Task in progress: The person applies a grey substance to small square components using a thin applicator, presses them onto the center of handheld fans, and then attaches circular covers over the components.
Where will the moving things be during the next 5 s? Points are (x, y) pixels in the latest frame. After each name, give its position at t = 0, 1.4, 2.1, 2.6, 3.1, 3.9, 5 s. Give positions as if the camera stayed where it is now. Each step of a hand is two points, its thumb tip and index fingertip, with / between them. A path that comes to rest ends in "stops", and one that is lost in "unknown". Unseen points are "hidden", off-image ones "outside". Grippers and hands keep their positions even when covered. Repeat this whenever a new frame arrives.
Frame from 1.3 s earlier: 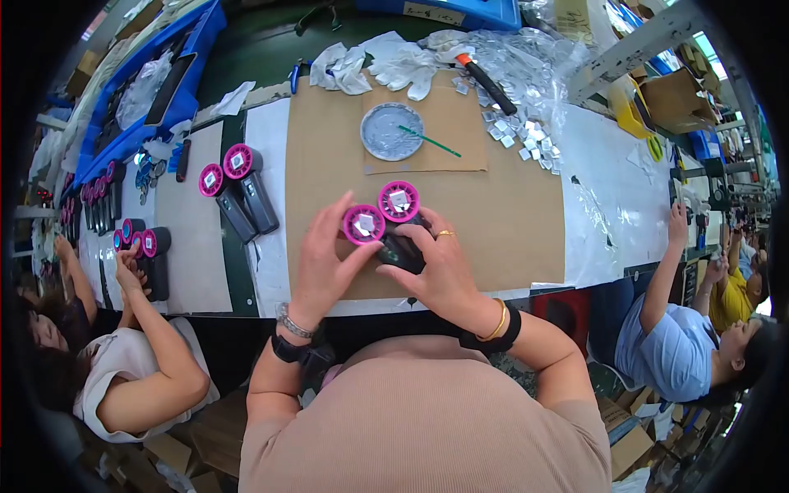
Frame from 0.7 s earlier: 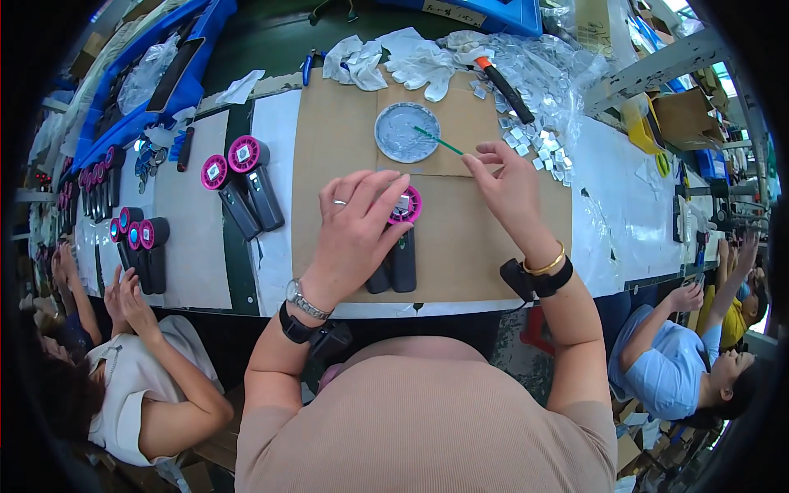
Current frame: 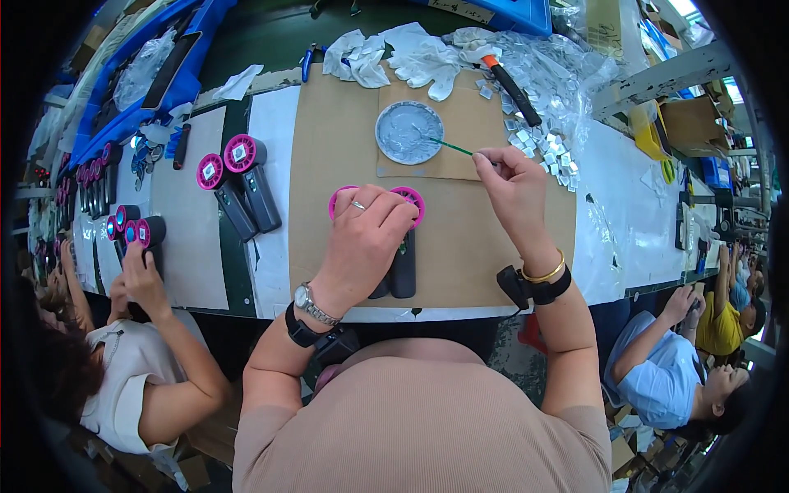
thin green applicator stick: (452, 147) (472, 124) (459, 194) (430, 229) (427, 229) (430, 243) (458, 158)
left hand: (404, 226)/(412, 214) (389, 243)/(399, 226) (387, 247)/(397, 228) (386, 245)/(394, 230) (383, 242)/(393, 230) (383, 237)/(388, 231) (365, 220)/(357, 195)
right hand: (477, 156)/(476, 155) (512, 143)/(500, 140) (509, 212)/(497, 208) (465, 248)/(461, 239) (465, 253)/(459, 242) (470, 260)/(464, 253) (489, 174)/(488, 170)

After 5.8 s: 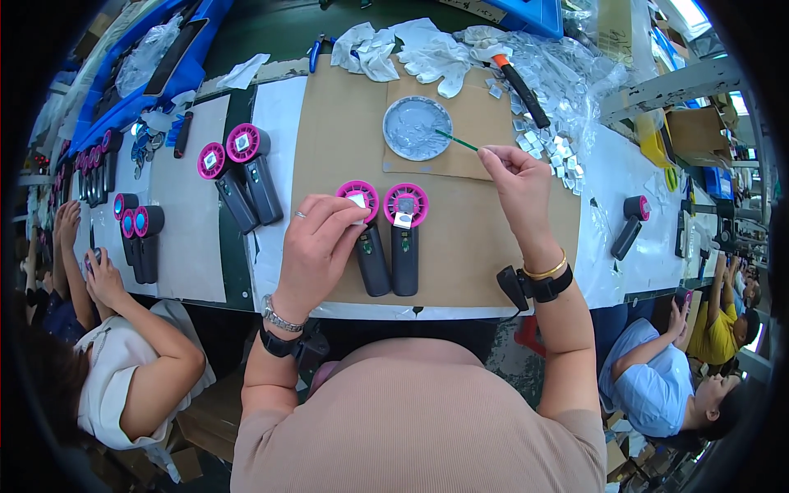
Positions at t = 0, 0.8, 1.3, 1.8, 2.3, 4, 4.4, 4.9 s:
thin green applicator stick: (457, 141) (479, 128) (469, 138) (477, 123) (438, 179) hidden (446, 150) (446, 153)
right hand: (481, 150)/(480, 150) (513, 150)/(504, 145) (495, 154)/(491, 149) (517, 149)/(506, 144) (485, 194)/(476, 189) (451, 241)/(451, 232) (476, 159)/(473, 160) (535, 156)/(540, 156)

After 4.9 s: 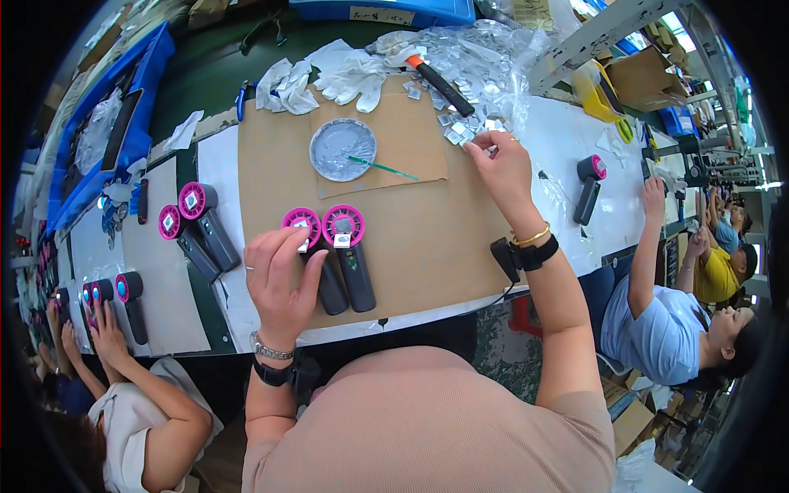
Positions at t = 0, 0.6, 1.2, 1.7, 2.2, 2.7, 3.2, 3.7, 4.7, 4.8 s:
small silver square plate: (467, 144) (372, 202) (341, 231) (341, 229) (341, 226) (342, 224) (342, 224) hidden hidden hidden
small silver square plate: hidden hidden hidden hidden hidden hidden (459, 134) (306, 213) (304, 230) (305, 230)
left hand: (318, 252)/(305, 231) (344, 257)/(328, 197) (348, 260)/(337, 198) (336, 238)/(321, 182) (351, 250)/(335, 200) (276, 242)/(280, 241) (281, 245)/(280, 246) (306, 258)/(279, 210) (310, 256)/(286, 207) (309, 256)/(287, 207)
right hand: (471, 145)/(477, 143) (390, 200)/(388, 191) (353, 225)/(358, 217) (341, 202)/(356, 196) (386, 194)/(399, 190) (465, 136)/(468, 132) (459, 139)/(464, 133) (327, 209)/(323, 199) (318, 223)/(323, 214) (317, 223)/(323, 214)

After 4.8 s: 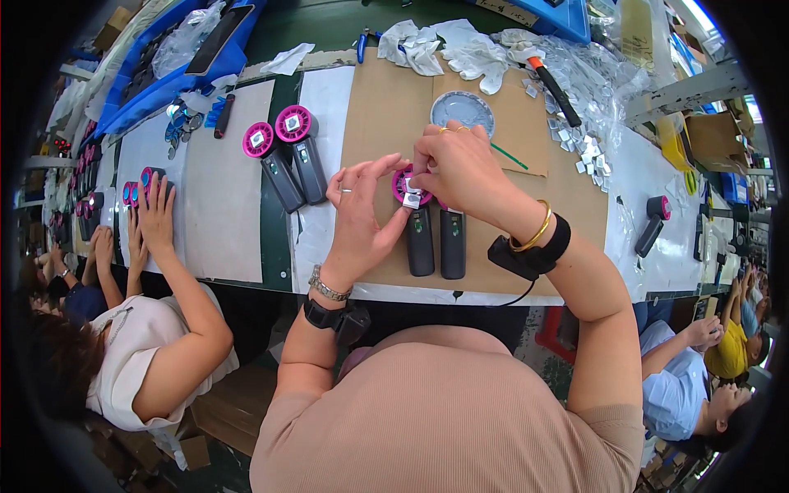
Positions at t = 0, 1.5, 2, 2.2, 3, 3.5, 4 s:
black handheld fan with pink grille: (418, 222) (421, 242) (421, 242) (421, 242) (416, 221) (416, 221) (415, 239)
black handheld fan with pink grille: (452, 229) (452, 226) (452, 226) (454, 226) (458, 214) stops
left hand: (403, 211)/(399, 156) (445, 208)/(454, 147) (443, 210)/(451, 152) (421, 219)/(421, 150) (406, 208)/(396, 142) (411, 208)/(400, 140) (409, 255)/(405, 195)
right hand: (418, 182)/(427, 174) (464, 196)/(461, 185) (459, 199)/(455, 189) (446, 209)/(448, 190) (424, 190)/(416, 178) (420, 191)/(413, 177) (418, 255)/(438, 175)

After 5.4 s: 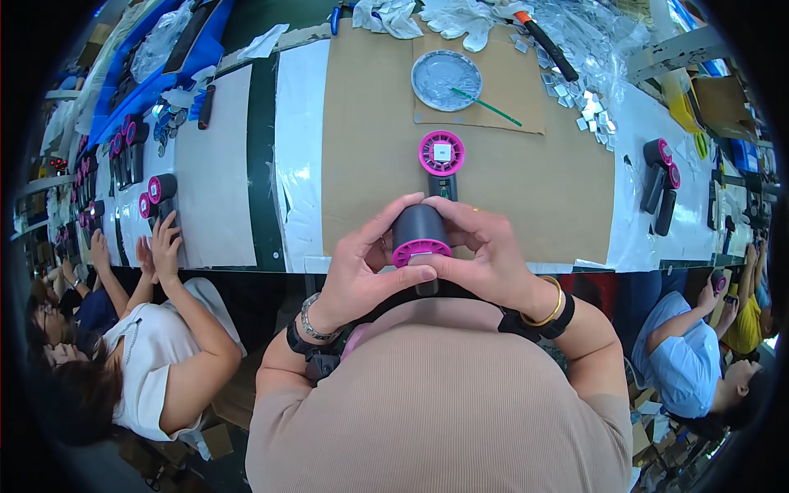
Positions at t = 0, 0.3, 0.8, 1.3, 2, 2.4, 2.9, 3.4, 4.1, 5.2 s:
black handheld fan with pink grille: (422, 240) (396, 225) (378, 207) (385, 219) stops
black handheld fan with pink grille: (441, 176) (441, 176) (441, 176) (447, 185) (457, 187) (465, 196) (469, 224) (448, 207) (427, 207) (424, 195)
thin green applicator stick: (487, 106) (487, 106) (487, 106) (487, 106) (487, 106) (487, 106) (487, 106) (487, 106) (473, 100) (475, 95)
left hand: (433, 276)/(417, 193) (417, 237)/(394, 162) (395, 176)/(386, 135) (428, 175)/(433, 153) (447, 197)/(455, 136) (453, 215)/(467, 154) (473, 238)/(458, 171) (456, 212)/(424, 140) (423, 203)/(413, 149) (424, 187)/(417, 131)
right hand: (419, 265)/(420, 196) (420, 226)/(419, 181) (477, 174)/(472, 159) (464, 170)/(462, 151) (450, 181)/(455, 143) (452, 200)/(452, 151) (459, 233)/(461, 176) (441, 201)/(439, 162) (499, 115)/(505, 109) (503, 102)/(500, 103)

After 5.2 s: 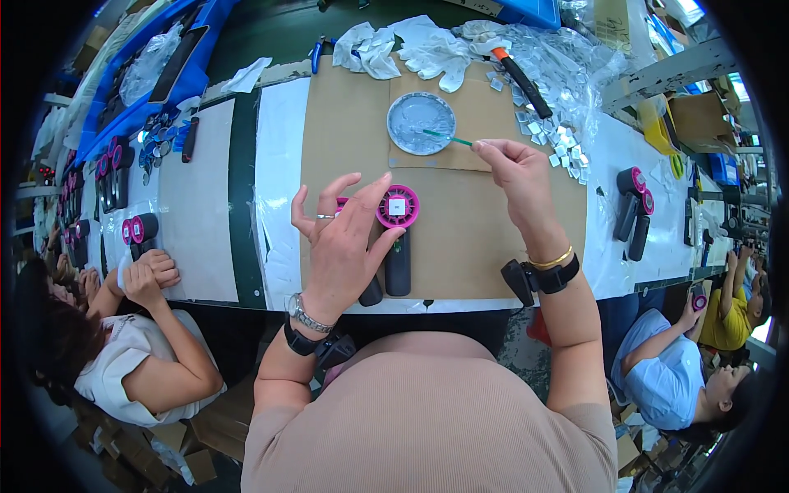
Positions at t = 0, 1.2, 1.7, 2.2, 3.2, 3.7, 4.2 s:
black handheld fan with pink grille: (361, 256) (361, 256) (361, 256) (361, 256) (355, 252) (355, 250) (359, 238)
thin green applicator stick: (449, 138) (438, 203) (426, 224) (426, 227) (464, 146) (456, 140) (467, 123)
left hand: (398, 230)/(391, 177) (399, 223)/(381, 162) (398, 223)/(380, 162) (399, 224)/(381, 163) (364, 236)/(337, 181) (353, 238)/(336, 188) (360, 223)/(343, 175)
right hand: (476, 143)/(473, 143) (479, 209)/(472, 209) (464, 247)/(449, 236) (468, 258)/(451, 243) (492, 161)/(492, 157) (478, 147)/(478, 147) (493, 138)/(485, 136)

